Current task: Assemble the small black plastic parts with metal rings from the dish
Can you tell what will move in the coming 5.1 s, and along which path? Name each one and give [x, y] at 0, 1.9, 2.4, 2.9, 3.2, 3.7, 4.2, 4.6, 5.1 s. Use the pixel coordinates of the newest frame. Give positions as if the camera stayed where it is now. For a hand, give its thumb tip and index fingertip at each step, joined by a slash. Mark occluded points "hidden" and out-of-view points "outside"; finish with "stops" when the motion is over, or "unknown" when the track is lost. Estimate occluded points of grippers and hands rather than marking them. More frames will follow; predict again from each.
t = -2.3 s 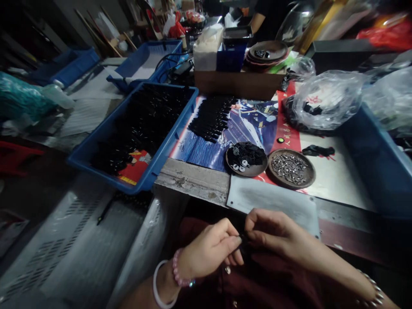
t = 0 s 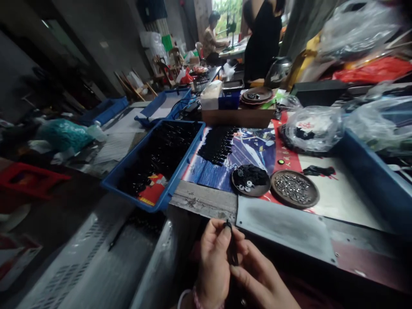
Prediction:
black plastic handle piece: [231, 244] hidden hidden [257, 264] [256, 269] [256, 260] [260, 273] [254, 270] [251, 266]
right hand: [233, 268]/[227, 234] [324, 168]/[315, 160] [322, 163]/[318, 165] [257, 245]/[252, 249] [258, 243]/[251, 251] [262, 238]/[262, 247] [257, 252]/[269, 264] [257, 253]/[269, 265] [251, 252]/[256, 267]

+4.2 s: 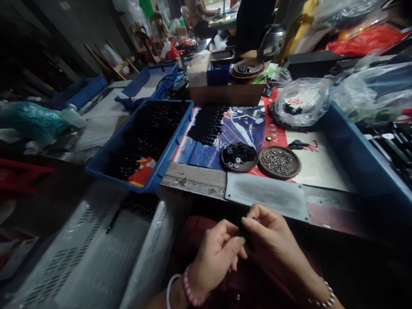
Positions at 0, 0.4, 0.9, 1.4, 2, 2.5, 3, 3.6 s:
black plastic handle piece: [243, 234] [238, 233] [235, 231] [231, 216] [219, 203] [221, 205] [220, 208] [222, 213]
left hand: [242, 234]/[242, 237] [247, 243]/[241, 222] [243, 237]/[237, 217] [233, 222]/[230, 203] [223, 205]/[220, 194] [225, 206]/[224, 198] [225, 208]/[226, 202] [226, 212]/[228, 208]
right hand: [241, 218]/[251, 226] [241, 218]/[251, 228] [235, 218]/[240, 231] [253, 198]/[250, 203] [280, 162]/[279, 163] [284, 162]/[287, 162] [267, 179]/[274, 179] [238, 222]/[235, 221]

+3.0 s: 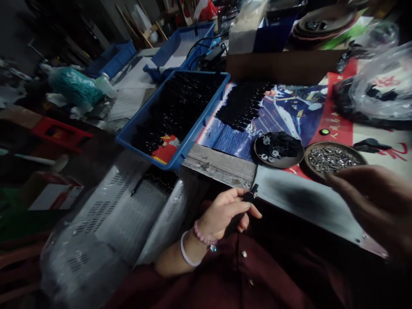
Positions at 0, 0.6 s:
right hand: [323, 182]/[327, 183] [267, 221]/[263, 219]

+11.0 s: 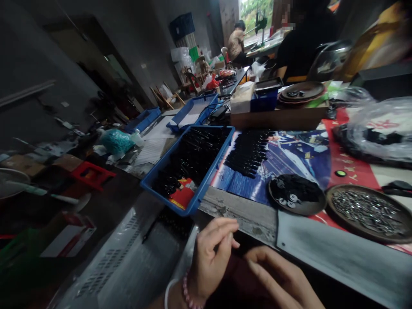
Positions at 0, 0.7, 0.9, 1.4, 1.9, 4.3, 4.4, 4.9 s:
black plastic handle piece: hidden hidden hidden hidden hidden [217, 216] [237, 230] [287, 284]
left hand: [228, 233]/[242, 228] [249, 264]/[251, 238] [254, 266]/[253, 240] [247, 271]/[250, 241] [249, 264]/[249, 235] [219, 221]/[220, 217] [235, 234]/[238, 231] [291, 284]/[289, 277]
right hand: [249, 264]/[249, 275] [257, 244]/[259, 263] [259, 246]/[264, 266] [256, 246]/[264, 264] [253, 244]/[253, 255] [270, 305]/[270, 297] [277, 290]/[278, 288] [299, 278]/[294, 270]

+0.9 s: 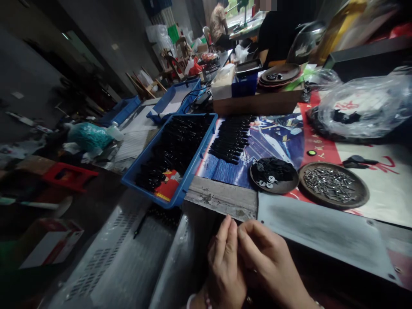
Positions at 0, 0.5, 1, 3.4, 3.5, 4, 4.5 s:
black plastic handle piece: hidden hidden hidden [198, 206] [218, 217] [263, 257] [253, 253]
left hand: [235, 247]/[232, 224] [230, 251]/[230, 226] [231, 245]/[230, 219] [199, 211]/[202, 207] [216, 221]/[219, 218] [266, 257]/[265, 251] [250, 238]/[256, 239]
right hand: [238, 229]/[242, 246] [235, 230]/[242, 245] [233, 227]/[234, 237] [250, 277]/[250, 270] [255, 264]/[256, 261] [272, 251]/[269, 244] [255, 259]/[259, 262]

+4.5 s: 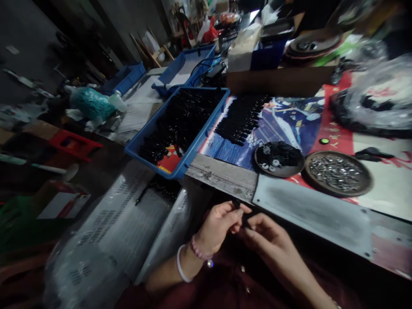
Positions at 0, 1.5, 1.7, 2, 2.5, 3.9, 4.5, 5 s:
black plastic handle piece: [242, 223] hidden hidden [253, 237] [249, 228] [232, 218] [233, 227] [239, 226]
left hand: [243, 211]/[248, 212] [247, 240]/[245, 240] [249, 240]/[247, 240] [253, 241]/[254, 237] [263, 236]/[267, 232] [240, 214]/[242, 223] [239, 221]/[238, 229] [246, 224]/[245, 228]

